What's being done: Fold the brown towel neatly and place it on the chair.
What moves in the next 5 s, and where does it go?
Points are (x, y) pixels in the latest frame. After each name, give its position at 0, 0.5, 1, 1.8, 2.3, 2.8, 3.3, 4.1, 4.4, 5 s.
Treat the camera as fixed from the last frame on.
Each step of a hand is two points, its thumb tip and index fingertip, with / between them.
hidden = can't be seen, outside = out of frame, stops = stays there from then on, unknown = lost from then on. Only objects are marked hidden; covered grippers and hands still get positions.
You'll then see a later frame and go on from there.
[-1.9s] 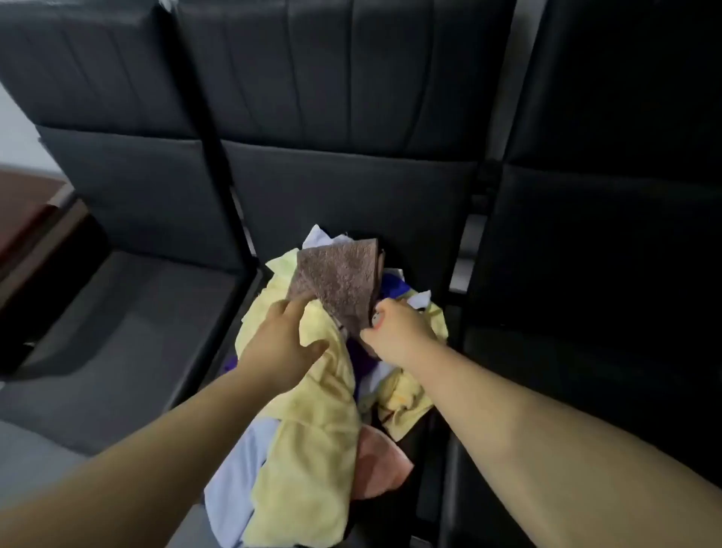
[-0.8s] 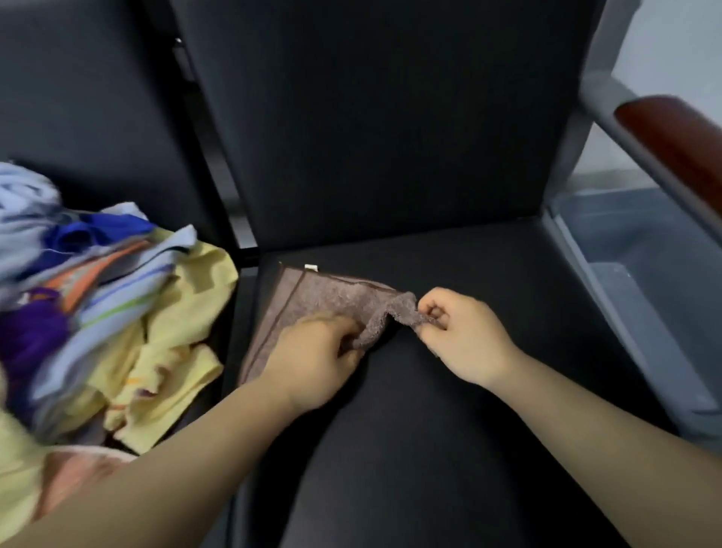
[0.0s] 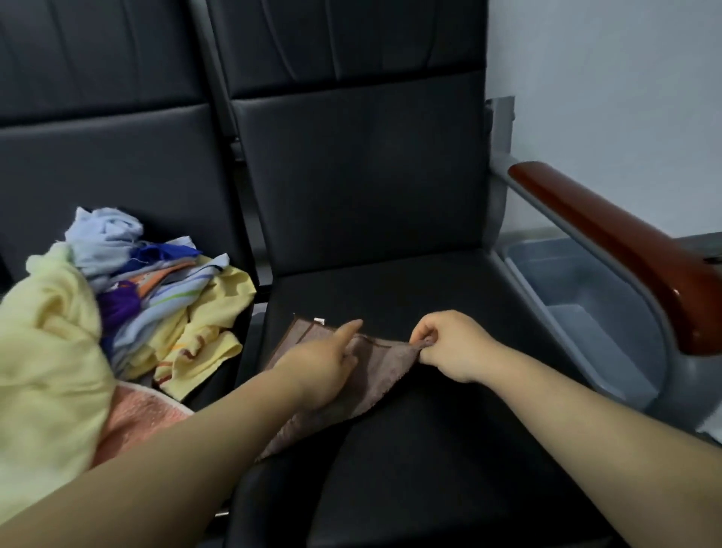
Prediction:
brown towel: (355, 379) (352, 380) (409, 396) (401, 276) (401, 215) (425, 256) (383, 204) (366, 330) (366, 329) (370, 368)
left hand: (354, 352)/(357, 314) (389, 322)/(369, 311) (410, 278)/(422, 236) (274, 247)/(273, 247) (248, 165)/(242, 163) (412, 231)/(411, 226) (281, 168)/(286, 162) (285, 341)/(290, 344) (286, 330)/(296, 330) (279, 340)/(278, 355)
right hand: (419, 354)/(411, 347) (436, 312)/(433, 289) (454, 264)/(437, 259) (478, 178)/(485, 178) (467, 121)/(463, 113) (390, 150)/(407, 164) (449, 103)/(452, 113) (443, 323)/(437, 322) (432, 299)/(423, 301) (442, 333)/(457, 341)

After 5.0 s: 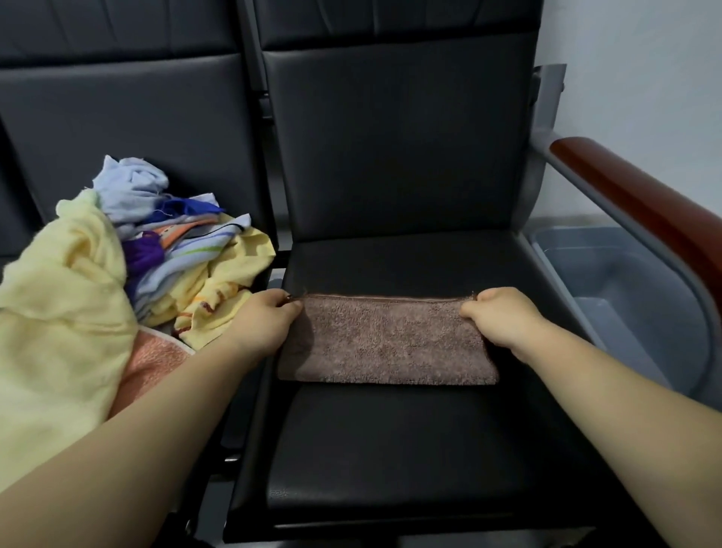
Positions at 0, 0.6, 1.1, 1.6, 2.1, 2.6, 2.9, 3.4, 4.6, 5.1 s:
brown towel: (386, 339) (388, 331) (391, 333) (396, 331) (390, 318) (408, 325) (404, 326) (402, 333) (394, 339) (400, 339)
left hand: (298, 304)/(296, 319) (308, 290)/(298, 307) (313, 295)/(285, 295) (390, 346)/(376, 331) (385, 343)/(380, 312) (375, 370)/(384, 348) (350, 391)/(369, 367) (341, 332)/(336, 335) (360, 306)/(351, 305) (364, 347)/(367, 314)
right hand: (462, 311)/(477, 320) (465, 299)/(476, 312) (460, 299)/(488, 287) (470, 295)/(486, 291) (441, 336)/(435, 338) (419, 370)/(414, 367) (404, 375)/(410, 372) (417, 350)/(420, 346) (427, 313)/(444, 314) (421, 341)/(437, 312)

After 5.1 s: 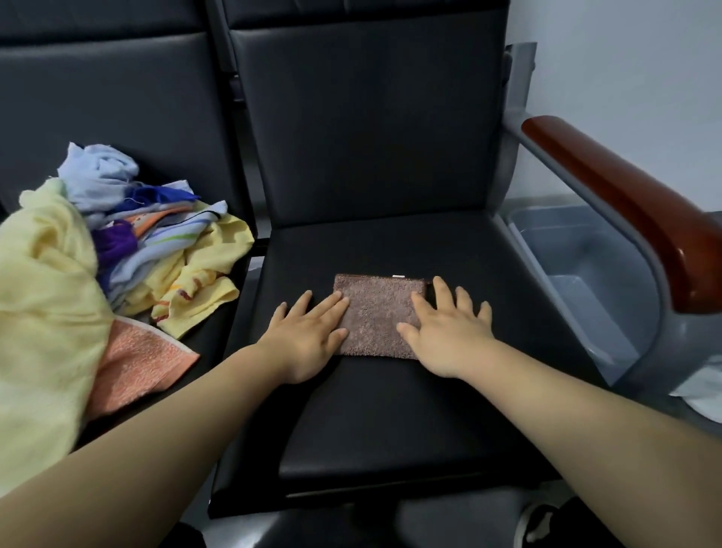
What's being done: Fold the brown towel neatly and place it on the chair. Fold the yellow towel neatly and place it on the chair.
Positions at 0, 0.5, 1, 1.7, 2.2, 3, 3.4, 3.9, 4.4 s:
brown towel: (378, 316) (449, 237) (459, 227) stops
plain yellow towel: (47, 322) (47, 322) (47, 322) (47, 322) (11, 375) (320, 256) (379, 294) (390, 270) (376, 269)
left hand: (344, 327)/(347, 295) (426, 253)/(415, 231) (429, 239)/(418, 217) (77, 287)/(42, 270) (22, 213)/(23, 232) (252, 168)/(261, 196) (344, 306)/(341, 284) (311, 285)/(310, 288) (312, 303)/(314, 289)
right hand: (399, 318)/(415, 291) (468, 260)/(470, 253) (468, 254)/(478, 224) (134, 316)/(145, 313) (64, 291)/(110, 241) (380, 111)/(367, 107) (409, 278)/(414, 248) (358, 332)/(362, 299) (370, 289)/(368, 290)

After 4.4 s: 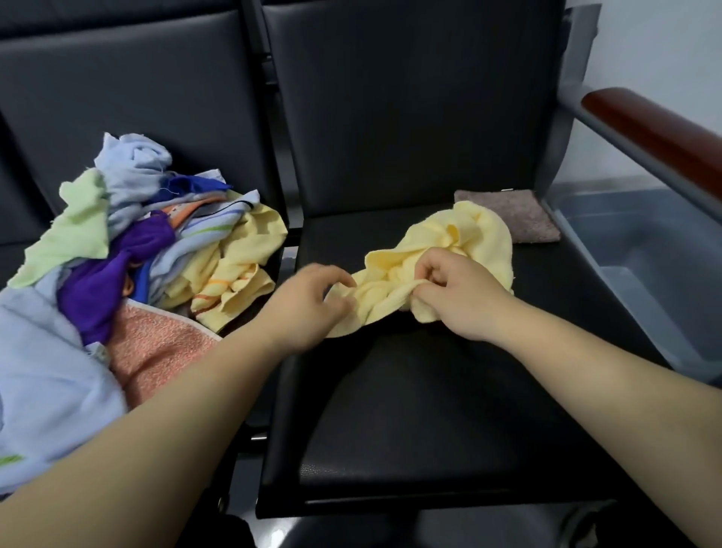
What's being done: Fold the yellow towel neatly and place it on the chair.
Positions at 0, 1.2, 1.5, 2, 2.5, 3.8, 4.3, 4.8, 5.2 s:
plain yellow towel: (420, 262) (414, 308) (424, 306) (416, 303) (425, 297) outside outside (423, 116) (519, 72)
left hand: (353, 299)/(355, 284) (370, 278)/(357, 289) (379, 342)/(367, 327) (344, 274)/(335, 295) (377, 301)/(360, 293) outside outside outside outside
right hand: (416, 284)/(414, 286) (400, 298)/(386, 302) (410, 278)/(409, 270) (400, 308)/(404, 299) (435, 267)/(421, 267) outside outside outside outside

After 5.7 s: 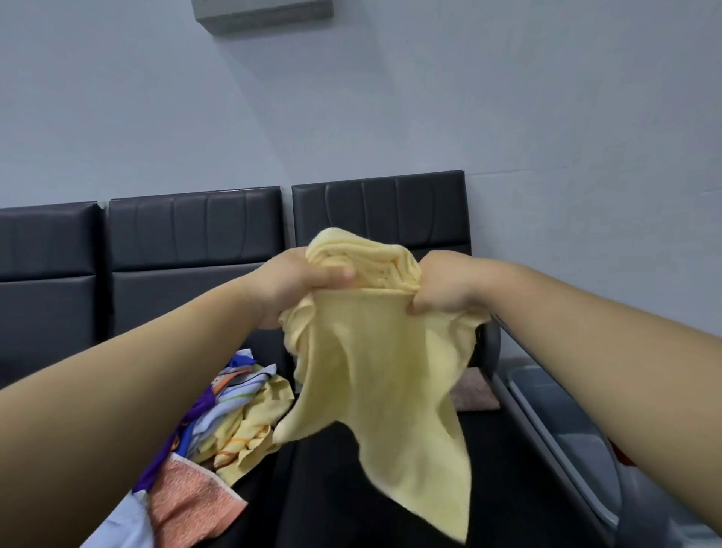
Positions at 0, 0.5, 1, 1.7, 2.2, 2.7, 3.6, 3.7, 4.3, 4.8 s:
plain yellow towel: (384, 362) (375, 339) (381, 355) (369, 354) (374, 471) (377, 504) stops
left hand: (355, 283)/(358, 272) (342, 298)/(347, 282) (339, 336)/(344, 317) (319, 380)/(318, 371) (349, 471)/(335, 469) (343, 485)/(327, 484) (303, 461)/(303, 471) (302, 463)/(302, 471) (312, 469)/(301, 468) (311, 460)/(299, 464)
right hand: (412, 315)/(428, 303) (416, 338)/(426, 327) (420, 368)/(428, 353) (407, 359)/(411, 359) (409, 461)/(410, 443) (396, 460)/(413, 473) (421, 423)/(424, 437) (419, 425)/(424, 435) (417, 436)/(419, 433) (424, 432)/(419, 432)

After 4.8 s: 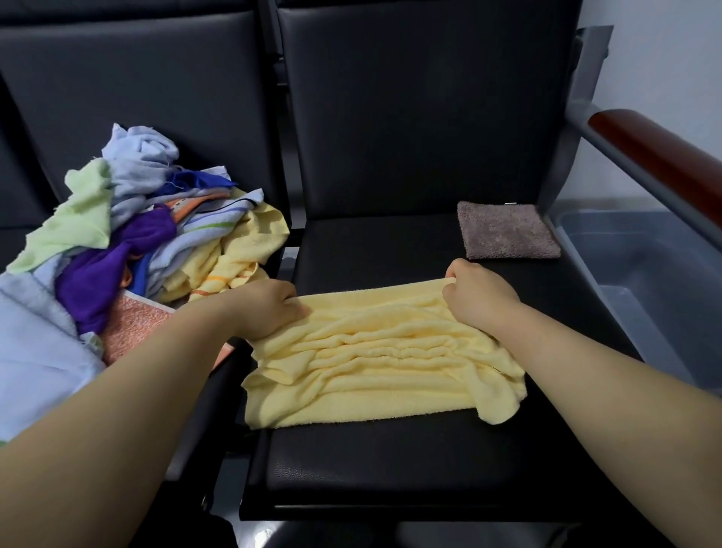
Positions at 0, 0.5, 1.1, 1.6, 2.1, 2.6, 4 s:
plain yellow towel: (384, 354) (380, 347) (376, 344) (380, 271) (377, 141) (390, 298) (386, 323)
left hand: (310, 306)/(296, 309) (286, 291)/(278, 295) (257, 285)/(250, 292) (238, 215)/(243, 229) (180, 56)/(196, 64) (264, 310)/(277, 316) (281, 275)/(276, 273)
right hand: (456, 281)/(449, 280) (460, 281)/(453, 278) (464, 277)/(455, 276) (502, 202)/(490, 207) (598, 42)/(583, 50) (502, 310)/(493, 309) (483, 259)/(488, 266)

